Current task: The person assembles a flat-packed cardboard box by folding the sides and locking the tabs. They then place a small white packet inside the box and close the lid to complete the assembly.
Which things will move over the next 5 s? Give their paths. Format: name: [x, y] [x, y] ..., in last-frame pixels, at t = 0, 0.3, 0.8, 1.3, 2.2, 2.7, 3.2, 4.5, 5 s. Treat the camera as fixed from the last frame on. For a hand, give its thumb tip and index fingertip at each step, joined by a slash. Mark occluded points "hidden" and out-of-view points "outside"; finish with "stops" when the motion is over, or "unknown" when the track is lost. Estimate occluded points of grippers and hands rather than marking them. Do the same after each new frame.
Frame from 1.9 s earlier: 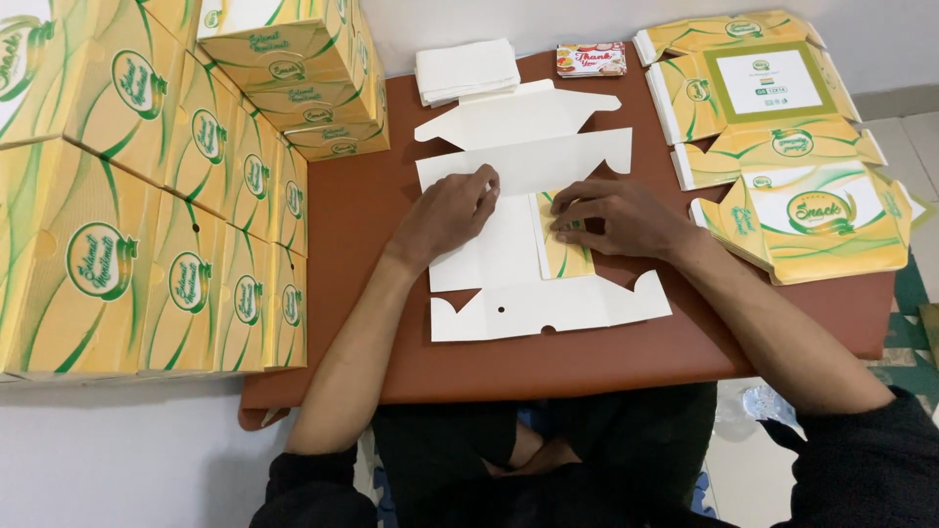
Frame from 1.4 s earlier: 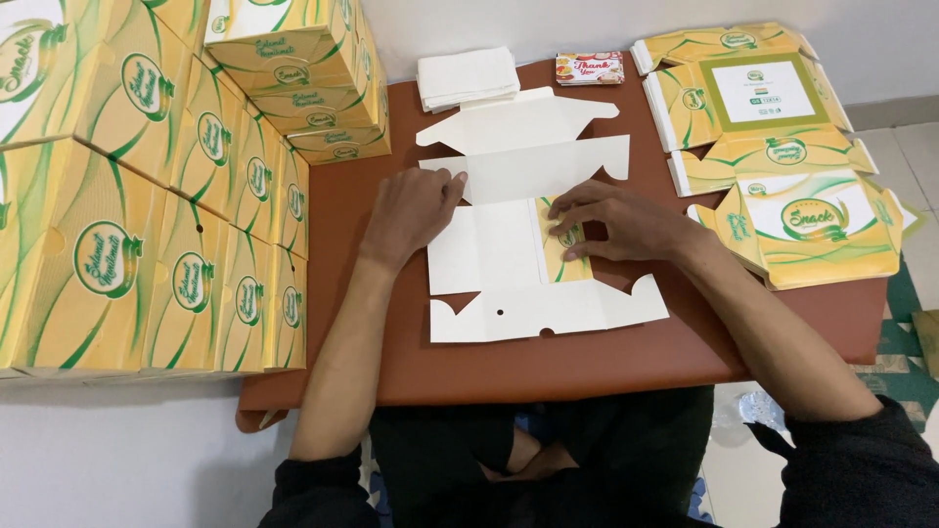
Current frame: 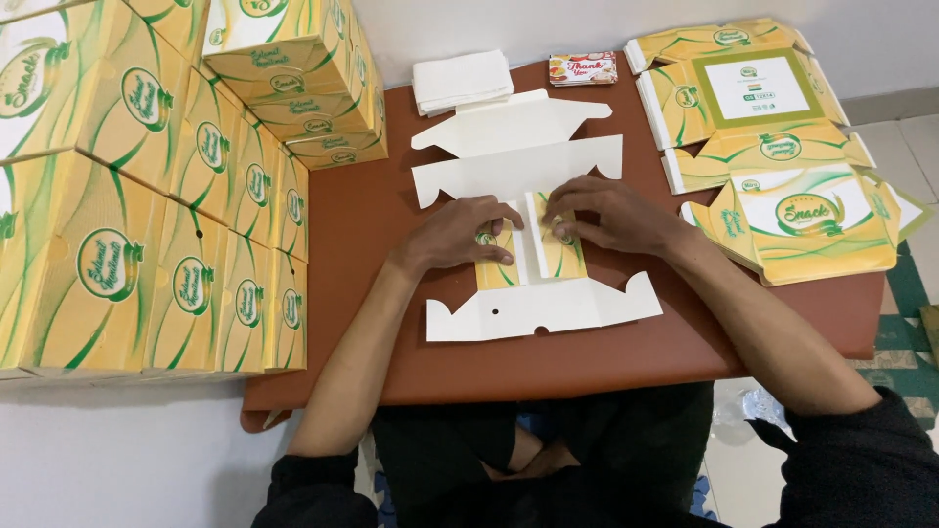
yellow cardboard snack box: [525, 229] [527, 236] [532, 255] [591, 215] [581, 172] [580, 179] [576, 176] [578, 183] [565, 172]
left hand: [512, 262]/[520, 224] [501, 284]/[512, 253] [507, 288]/[518, 246] [489, 220]/[517, 190] [489, 246]/[489, 227] [505, 224]/[489, 224] [514, 222]/[521, 200] [543, 226]/[533, 223] [541, 227]/[535, 222]
right hand: [549, 235]/[546, 220] [592, 156]/[596, 120] [614, 258]/[597, 187] [652, 272]/[702, 205] [570, 216]/[568, 207] [566, 224]/[556, 205] [562, 224]/[553, 209] [676, 245]/[604, 200] [596, 210]/[595, 203]

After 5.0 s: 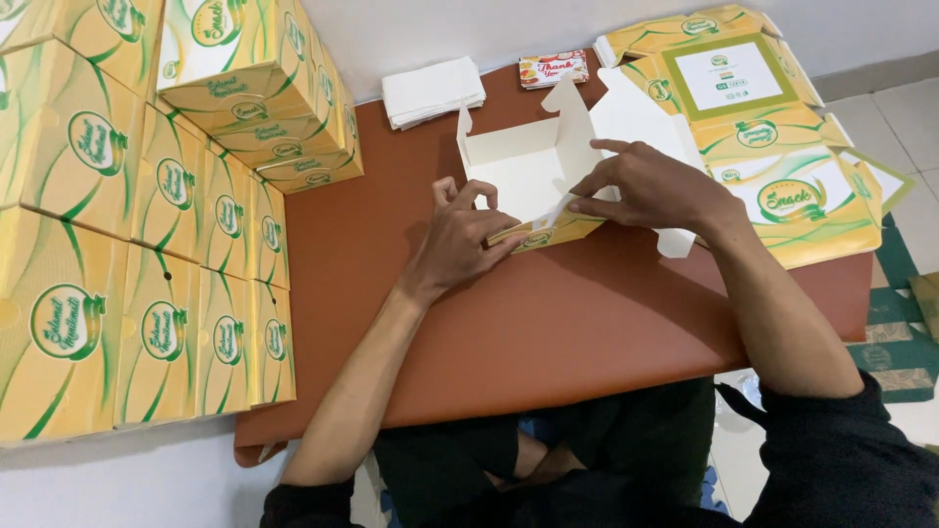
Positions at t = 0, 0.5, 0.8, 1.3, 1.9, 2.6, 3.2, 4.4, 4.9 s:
yellow cardboard snack box: [543, 176] [533, 179] [532, 181] [527, 179] [530, 232] [491, 199] [478, 181] stops
left hand: [524, 234]/[517, 229] [525, 233]/[519, 229] [526, 233]/[521, 231] [523, 242]/[519, 239] [469, 226]/[478, 207] [502, 247]/[501, 242] [504, 230]/[506, 205] [475, 266]/[479, 256] [482, 230]/[475, 225]
right hand: [577, 212]/[576, 205] [557, 221]/[558, 213] [547, 229]/[558, 219] [544, 236]/[540, 230] [585, 208]/[571, 210] [563, 187]/[538, 207] [547, 207]/[566, 202] [529, 222]/[531, 206] [530, 222]/[535, 207]

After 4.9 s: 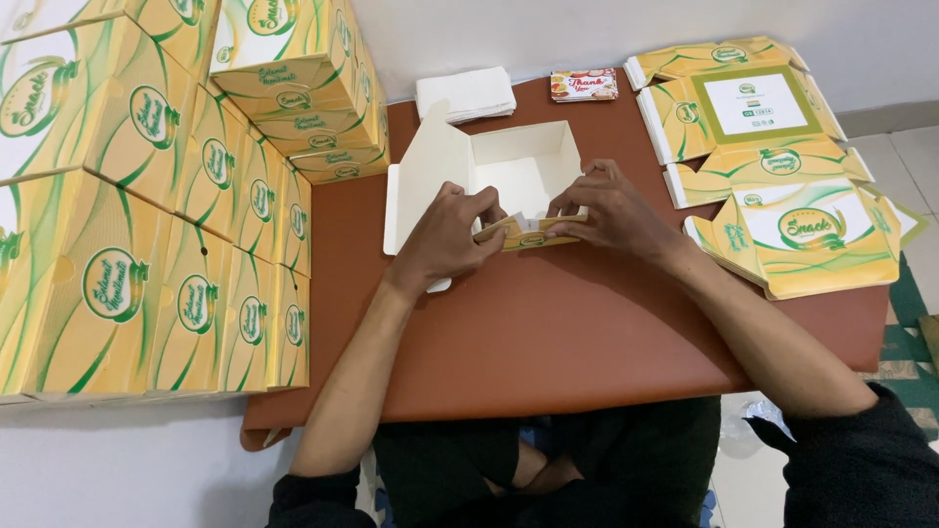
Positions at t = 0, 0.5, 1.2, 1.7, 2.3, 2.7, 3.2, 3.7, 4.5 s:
yellow cardboard snack box: [506, 185] [507, 184] [528, 213] [545, 243] [545, 237] [529, 215] stops
small thank-you card: [582, 84] [582, 84] [582, 84] [582, 84] [582, 84] [582, 84] [582, 84] [574, 83] [617, 78]
left hand: [506, 233]/[499, 227] [522, 233]/[524, 224] [511, 275]/[524, 275] [495, 277]/[504, 286] [481, 278]/[501, 276] [467, 254]/[484, 252] [452, 213]/[477, 233] [442, 212]/[477, 227] [445, 216]/[478, 227]
right hand: [551, 230]/[557, 215] [544, 236]/[541, 220] [579, 215]/[561, 193] [572, 246]/[563, 241] [566, 249]/[565, 251] [568, 229]/[566, 236] [645, 109]/[615, 87] [607, 93]/[596, 99] [614, 61]/[604, 70]

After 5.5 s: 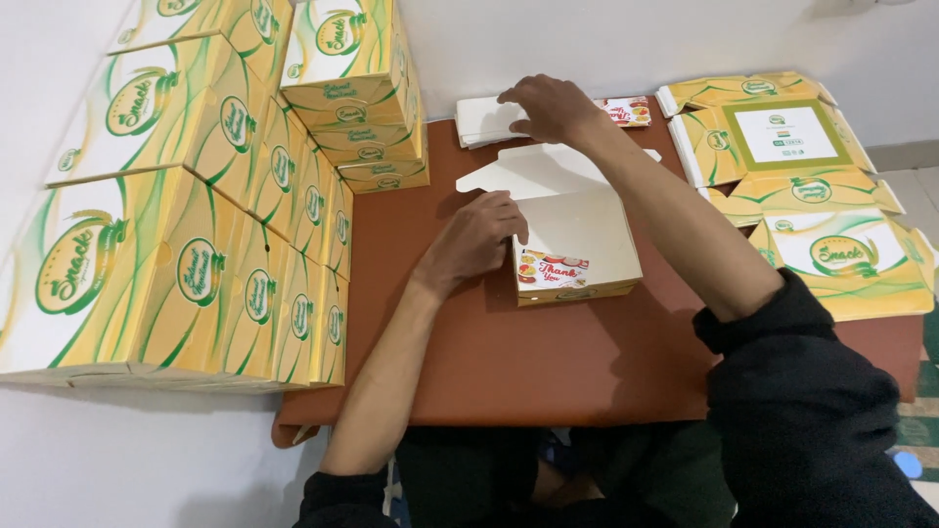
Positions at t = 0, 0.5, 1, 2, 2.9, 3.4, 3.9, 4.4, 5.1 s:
yellow cardboard snack box: [569, 235] [568, 236] [569, 234] [568, 230] [558, 198] [563, 205] stops
white folded napkin: [487, 117] [486, 112] [490, 77] [582, 218] stops
left hand: [494, 234]/[521, 243] [492, 235]/[520, 244] [492, 234]/[520, 244] [486, 191]/[505, 174] [488, 170]/[486, 147] [504, 186]/[504, 146] [506, 193]/[512, 163] [508, 201]/[510, 167] [515, 190]/[509, 158]
right hand: [515, 127]/[500, 101] [499, 116]/[492, 103] [514, 72]/[541, 91] [627, 156]/[625, 131] [638, 157]/[651, 146] [622, 184]/[629, 153] [615, 189]/[616, 154] stops

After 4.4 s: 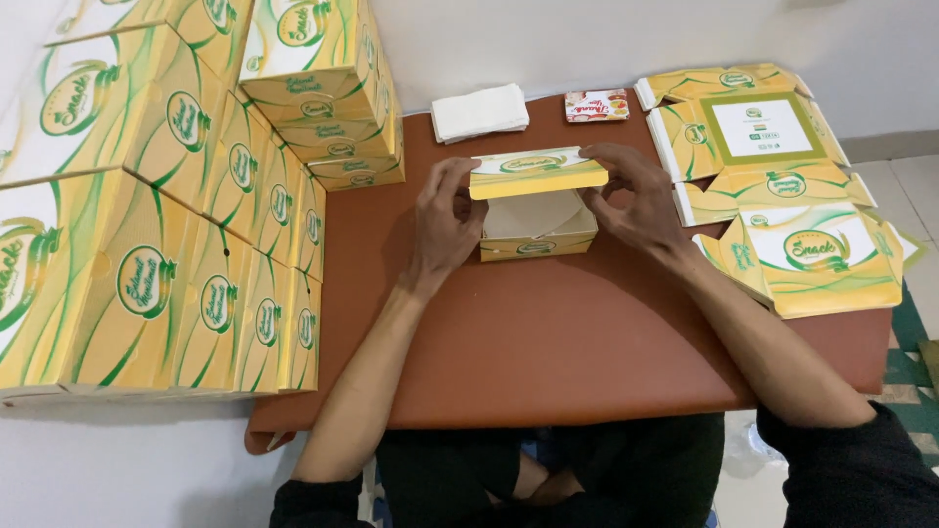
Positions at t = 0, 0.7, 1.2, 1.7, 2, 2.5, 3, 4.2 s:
right hand: [587, 186]/[582, 151] [584, 189]/[583, 146] [578, 198]/[583, 150] [578, 204]/[581, 154] [583, 191]/[585, 143] [578, 204]/[588, 147] stops

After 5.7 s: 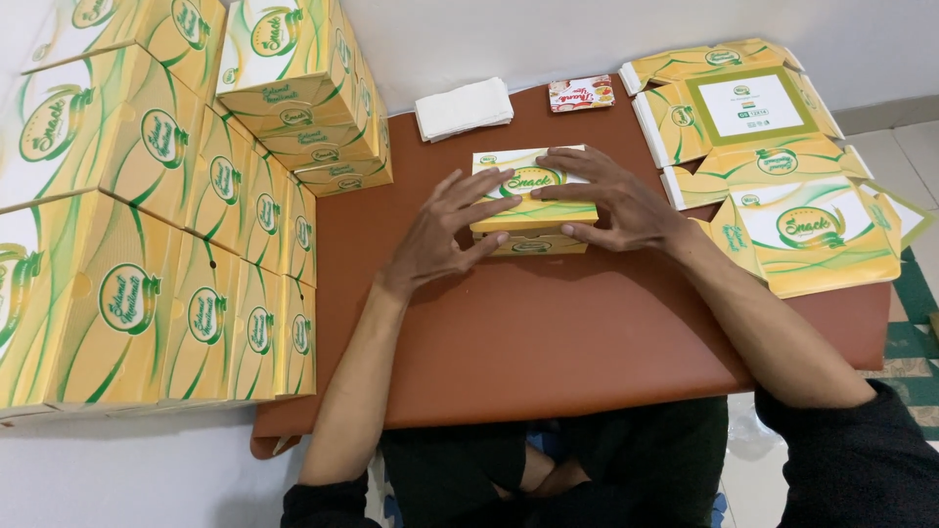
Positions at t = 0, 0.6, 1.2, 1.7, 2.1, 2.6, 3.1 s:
yellow cardboard snack box: [530, 201] [525, 196] [523, 195] [525, 177] [522, 176] [534, 187] [531, 188]
left hand: [509, 241]/[524, 202] [506, 235]/[522, 206] [513, 240]/[530, 205] [506, 239]/[495, 169] [506, 241]/[479, 152] [512, 239]/[501, 164] [517, 227]/[508, 182]
right hand: [562, 229]/[532, 195] [558, 221]/[526, 202] [553, 221]/[526, 207] [560, 196]/[541, 157] [556, 208]/[540, 163] [592, 171]/[579, 144] [561, 203]/[577, 145]

